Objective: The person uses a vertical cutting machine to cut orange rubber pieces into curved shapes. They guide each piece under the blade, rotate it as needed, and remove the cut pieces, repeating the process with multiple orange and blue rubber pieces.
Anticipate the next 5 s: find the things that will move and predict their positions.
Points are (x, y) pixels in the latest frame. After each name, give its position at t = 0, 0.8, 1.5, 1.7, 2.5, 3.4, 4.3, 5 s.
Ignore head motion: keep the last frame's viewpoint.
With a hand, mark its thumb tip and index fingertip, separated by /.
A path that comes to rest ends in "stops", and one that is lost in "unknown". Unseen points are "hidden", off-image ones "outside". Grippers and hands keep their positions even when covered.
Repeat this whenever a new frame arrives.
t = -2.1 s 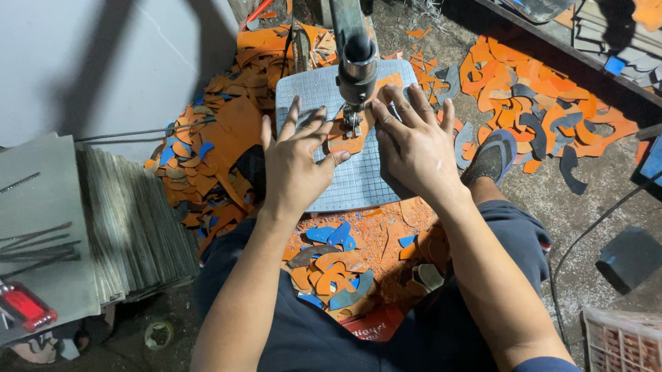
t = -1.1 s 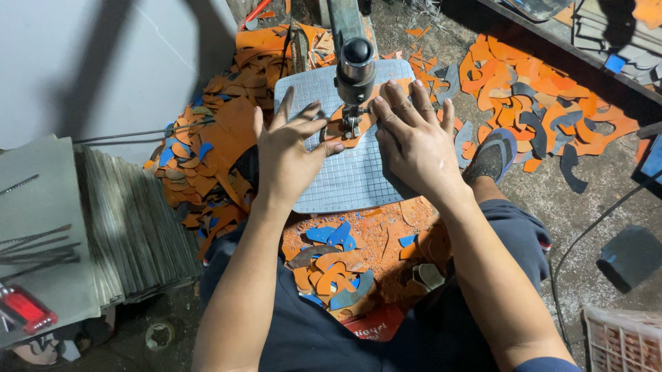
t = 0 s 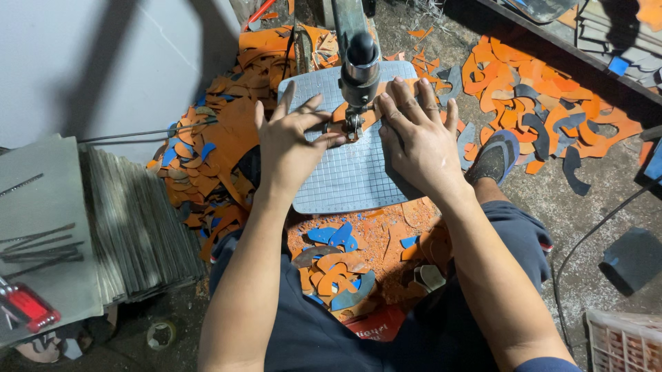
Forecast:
curved orange rubber piece: (376, 99) (378, 99) (397, 95) (401, 104) (463, 145) hidden hidden hidden
curved orange rubber piece: hidden hidden hidden hidden hidden hidden (404, 188) (364, 176)
left hand: (344, 138)/(333, 123) (343, 131)/(324, 112) (291, 100)/(285, 97) (310, 125)/(306, 120) (292, 137)/(273, 113) (384, 232)/(385, 209) (393, 199)/(386, 182) (343, 180)/(329, 165)
right hand: (384, 132)/(382, 97) (385, 129)/(386, 95) (435, 141)/(413, 112) (441, 150)/(420, 128) (511, 169)/(502, 142) (389, 237)/(405, 221) (431, 179)/(432, 179) (385, 200)/(384, 169)

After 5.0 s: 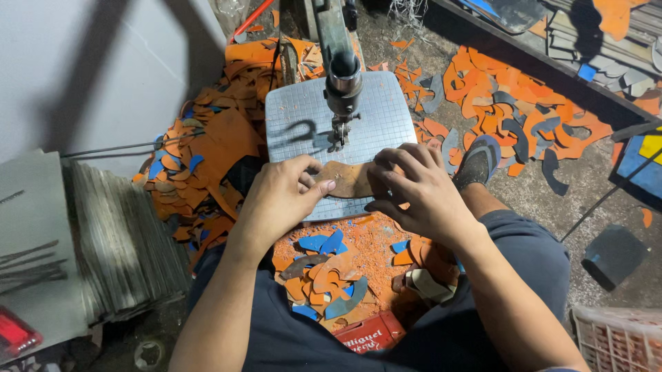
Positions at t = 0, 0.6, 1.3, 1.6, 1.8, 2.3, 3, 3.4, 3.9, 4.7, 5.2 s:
curved orange rubber piece: (354, 180) (408, 165) (362, 185) (358, 181) (349, 178) (346, 164) (345, 156) (345, 156) (345, 155) (342, 152) (341, 151)
left hand: (333, 184)/(319, 171) (345, 185)/(341, 167) (360, 239)/(349, 180) (330, 204)/(325, 164) (327, 194)/(321, 162) (330, 186)/(317, 152) (333, 174)/(319, 148) (332, 172)/(319, 147) (333, 169)/(321, 141) (324, 158)/(315, 127) (319, 148)/(310, 119)
right hand: (375, 203)/(373, 173) (444, 155)/(423, 167) (373, 217)/(359, 209) (393, 191)/(393, 174) (376, 188)/(377, 160) (373, 177)/(372, 144) (371, 167)/(372, 142) (371, 167)/(374, 142) (369, 166)/(372, 139) (369, 165)/(370, 146) (367, 164)/(369, 151)

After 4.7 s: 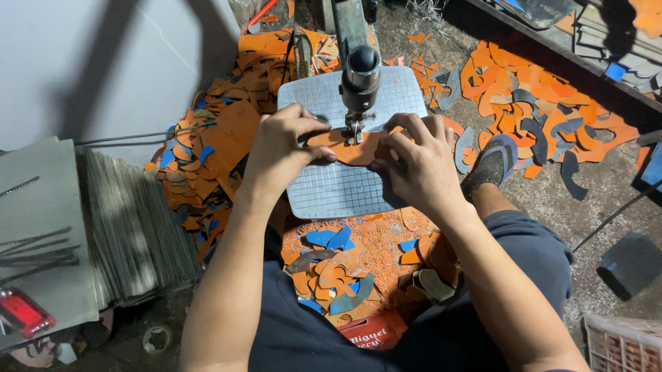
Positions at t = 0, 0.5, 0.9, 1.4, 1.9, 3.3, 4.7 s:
left hand: (336, 156)/(328, 124) (331, 145)/(323, 115) (327, 134)/(323, 105) (341, 150)/(321, 121) (367, 170)/(322, 119) (355, 163)/(341, 105) (376, 180)/(336, 135)
right hand: (382, 164)/(384, 145) (379, 163)/(382, 150) (363, 164)/(374, 148) (358, 165)/(376, 151) (378, 176)/(395, 139) (351, 174)/(383, 158) (382, 151)/(370, 120)

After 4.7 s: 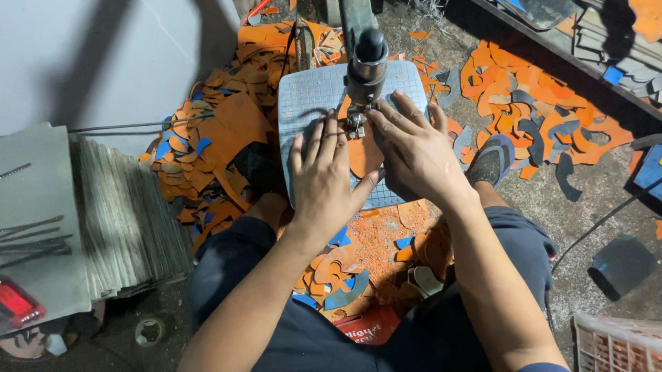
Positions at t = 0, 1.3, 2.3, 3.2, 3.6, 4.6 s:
curved orange rubber piece: (357, 141) (356, 132) (363, 116) (372, 108) (373, 106) (375, 100)
left hand: (376, 174)/(338, 128) (367, 171)/(339, 116) (356, 165)/(338, 124) (353, 155)/(335, 125) (353, 153)/(334, 123) (352, 147)/(332, 124)

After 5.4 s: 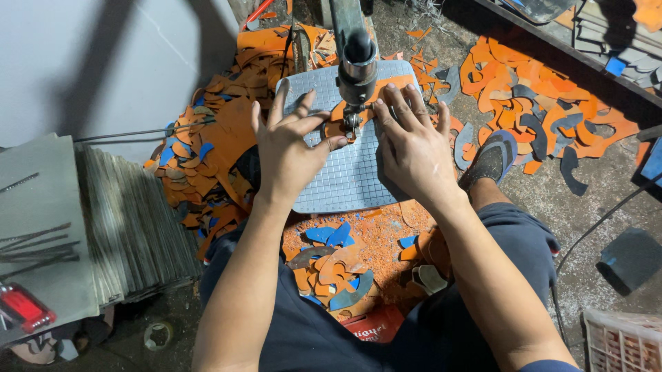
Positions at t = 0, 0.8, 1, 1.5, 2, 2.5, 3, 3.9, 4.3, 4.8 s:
curved orange rubber piece: (372, 97) (375, 94) (376, 94) (377, 93) (393, 98) (407, 141) (407, 147) (330, 260) stops
left hand: (348, 141)/(331, 120) (345, 136)/(327, 116) (344, 133)/(326, 113) (342, 130)/(323, 107) (296, 98)/(288, 98) (388, 193)/(394, 157) (291, 152)/(240, 104) (364, 265)/(365, 229) (373, 279)/(359, 251) (367, 265)/(370, 237)
right hand: (384, 134)/(378, 102) (386, 133)/(380, 101) (385, 131)/(380, 100) (386, 127)/(381, 97) (399, 140)/(393, 116) (420, 184)/(425, 158) (424, 192)/(428, 155) (408, 232)/(401, 223) (392, 209)/(394, 210) (430, 184)/(426, 185)

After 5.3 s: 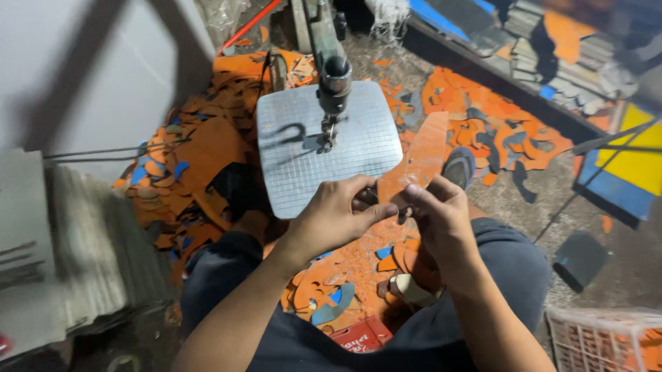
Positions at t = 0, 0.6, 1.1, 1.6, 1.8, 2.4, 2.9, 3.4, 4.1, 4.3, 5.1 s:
scuffed orange rubber piece: (416, 165) (349, 175) (343, 171) (342, 167) (341, 167) (342, 166) (341, 165) (340, 165) (339, 163) (338, 162) (335, 158)
left hand: (392, 211)/(380, 197) (320, 181)/(315, 169) (331, 190)/(319, 155) (329, 181)/(321, 156) (328, 181)/(320, 154) (326, 177)/(321, 150) (323, 173)/(319, 149) (321, 170)/(318, 145) (320, 163)/(312, 139) (318, 163)/(312, 142) (317, 159)/(313, 135)
right hand: (411, 185)/(413, 189) (372, 203)/(376, 159) (367, 195)/(363, 166) (365, 192)/(358, 164) (364, 190)/(358, 164) (366, 187)/(360, 161) (364, 187)/(369, 155) (359, 185)/(368, 156) (349, 186)/(363, 161) (352, 184)/(362, 159) (345, 183)/(361, 158)

